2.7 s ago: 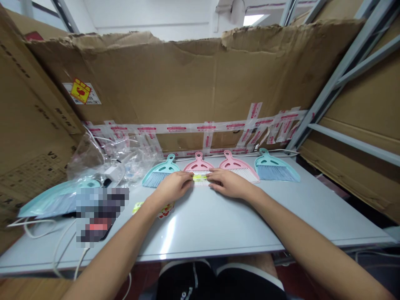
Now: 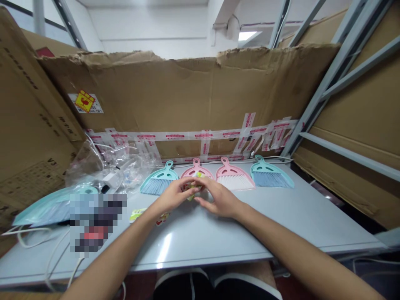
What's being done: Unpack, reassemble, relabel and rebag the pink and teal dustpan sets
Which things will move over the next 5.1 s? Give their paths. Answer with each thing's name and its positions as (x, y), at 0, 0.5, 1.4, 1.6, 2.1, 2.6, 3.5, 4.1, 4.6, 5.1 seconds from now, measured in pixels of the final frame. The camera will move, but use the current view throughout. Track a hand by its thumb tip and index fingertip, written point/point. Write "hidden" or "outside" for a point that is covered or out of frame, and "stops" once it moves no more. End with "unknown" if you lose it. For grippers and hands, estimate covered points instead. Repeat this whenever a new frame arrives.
yellow-green product label: (196, 185) (222, 192) (241, 198) (241, 195) (241, 193) (241, 193) (242, 192) (242, 192) (242, 190) (241, 188)
left hand: (199, 188)/(202, 182) (228, 195)/(229, 186) (228, 189)/(227, 178) (228, 188)/(226, 179) (229, 186)/(226, 178) (229, 186)/(225, 177) (228, 190)/(228, 180) (230, 187)/(229, 179) stops
right hand: (198, 200)/(190, 181) (241, 184)/(232, 185) (259, 195)/(252, 195) (259, 192)/(252, 192) (257, 191)/(251, 190) (256, 191)/(252, 189) (258, 190)/(253, 187) (258, 190)/(252, 187) (257, 188)/(252, 185) (255, 185)/(248, 183)

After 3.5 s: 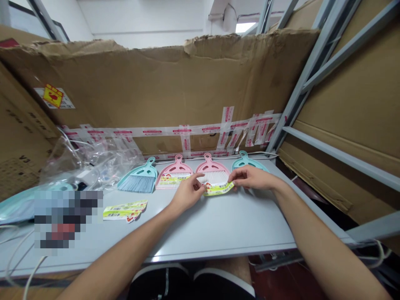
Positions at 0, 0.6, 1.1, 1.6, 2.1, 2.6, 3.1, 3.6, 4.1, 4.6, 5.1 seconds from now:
yellow-green product label: (219, 189) (218, 189) (218, 186) (218, 184) (218, 180) (216, 178) (218, 186) (218, 190) (217, 189) (216, 185) (215, 182)
left hand: (204, 187)/(206, 177) (205, 184)/(206, 176) (204, 183)/(205, 176) (204, 183)/(205, 176) (202, 182)/(207, 182) (204, 183)/(206, 180) (205, 185)/(208, 187) (202, 188)/(207, 189) (202, 187)/(207, 187) (202, 184)/(205, 186) (201, 182)/(204, 183)
right hand: (232, 186)/(229, 184) (231, 187)/(228, 184) (231, 184)/(228, 181) (230, 182)/(226, 179) (227, 177)/(226, 178) (224, 175)/(224, 177) (227, 184)/(227, 184) (226, 187)/(227, 187) (224, 186)/(226, 186) (223, 182)/(225, 183) (222, 179)/(223, 180)

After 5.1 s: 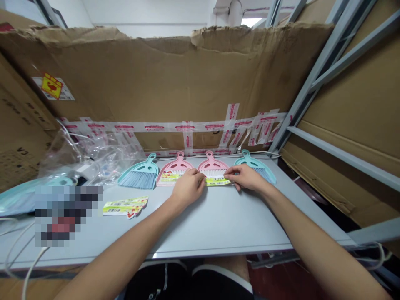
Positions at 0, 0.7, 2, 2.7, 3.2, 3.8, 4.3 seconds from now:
yellow-green product label: (125, 205) (125, 205) (117, 198) (163, 190) (171, 178) (162, 184) (125, 190)
yellow-green product label: (128, 212) (128, 212) (118, 202) (164, 197) (146, 229) stops
left hand: (203, 180)/(205, 181) (202, 176)/(204, 177) (138, 203)/(146, 200) (159, 180)/(160, 174) (162, 209)/(169, 198) (160, 181)/(164, 173) (124, 181)/(129, 180)
right hand: (223, 177)/(224, 178) (225, 171)/(222, 172) (215, 167)/(216, 170) (168, 185)/(177, 186) (183, 179)/(180, 177) (176, 190)/(166, 187) (144, 190)/(134, 192)

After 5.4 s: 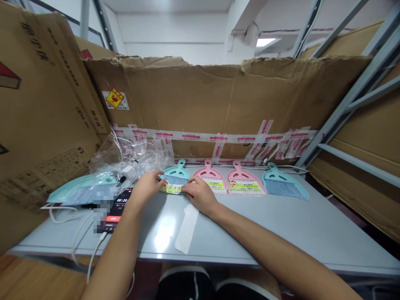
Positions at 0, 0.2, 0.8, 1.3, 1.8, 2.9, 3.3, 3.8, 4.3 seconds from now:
left hand: (163, 181)/(164, 175) (163, 183)/(164, 178) (169, 183)/(170, 183) (166, 179)/(168, 181) (164, 181)/(167, 181) (164, 179)/(167, 176) (165, 179)/(166, 175) (166, 177)/(166, 175) (170, 170)/(169, 172)
right hand: (185, 191)/(180, 192) (187, 190)/(180, 191) (185, 202)/(179, 206) (187, 196)/(179, 199) (189, 195)/(181, 197) (190, 190)/(184, 191) (189, 193)/(183, 190) (182, 192)/(182, 188) (180, 199)/(176, 192)

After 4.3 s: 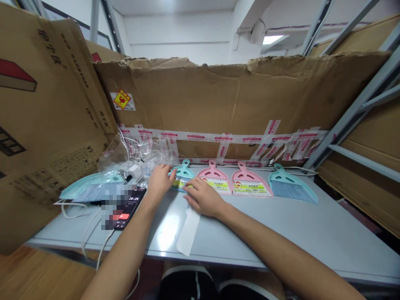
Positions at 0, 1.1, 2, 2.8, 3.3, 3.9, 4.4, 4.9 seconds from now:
yellow-green product label: (188, 232) (262, 178) (251, 182) (267, 195) (281, 199) (312, 201) (309, 201) (309, 195)
left hand: (175, 169)/(174, 171) (260, 189)/(245, 170) (241, 177)/(238, 180) (255, 201)/(252, 189) (259, 193)/(253, 184) (287, 194)/(283, 182) (288, 194)/(283, 184) (289, 193)/(289, 185)
right hand: (184, 198)/(180, 192) (260, 174)/(260, 169) (255, 177)/(249, 174) (258, 192)/(258, 193) (283, 198)/(269, 191) (306, 199)/(294, 181) (304, 197)/(295, 181) (305, 190)/(299, 180)

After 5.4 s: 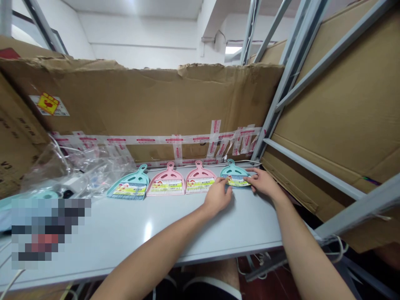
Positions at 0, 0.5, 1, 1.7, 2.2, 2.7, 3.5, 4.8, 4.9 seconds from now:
yellow-green product label: (238, 182) (237, 180) (239, 181) (223, 183) stops
clear plastic bag: hidden hidden hidden hidden (76, 174) (76, 174) (98, 166) (150, 185) (155, 191)
left hand: (231, 187)/(232, 182) (232, 188)/(230, 182) (234, 192)/(230, 181) (163, 177)/(168, 173) (121, 168)/(123, 168) (113, 164)/(120, 163) (111, 171)/(115, 157) (146, 169)/(148, 173) (153, 173)/(155, 174)
right hand: (241, 178)/(244, 172) (244, 177)/(244, 173) (247, 172)/(248, 170) (228, 167)/(228, 166) (191, 173)/(188, 173) (193, 172)/(191, 171) (192, 173)/(190, 172) (188, 172)/(185, 162) (188, 170)/(185, 163)

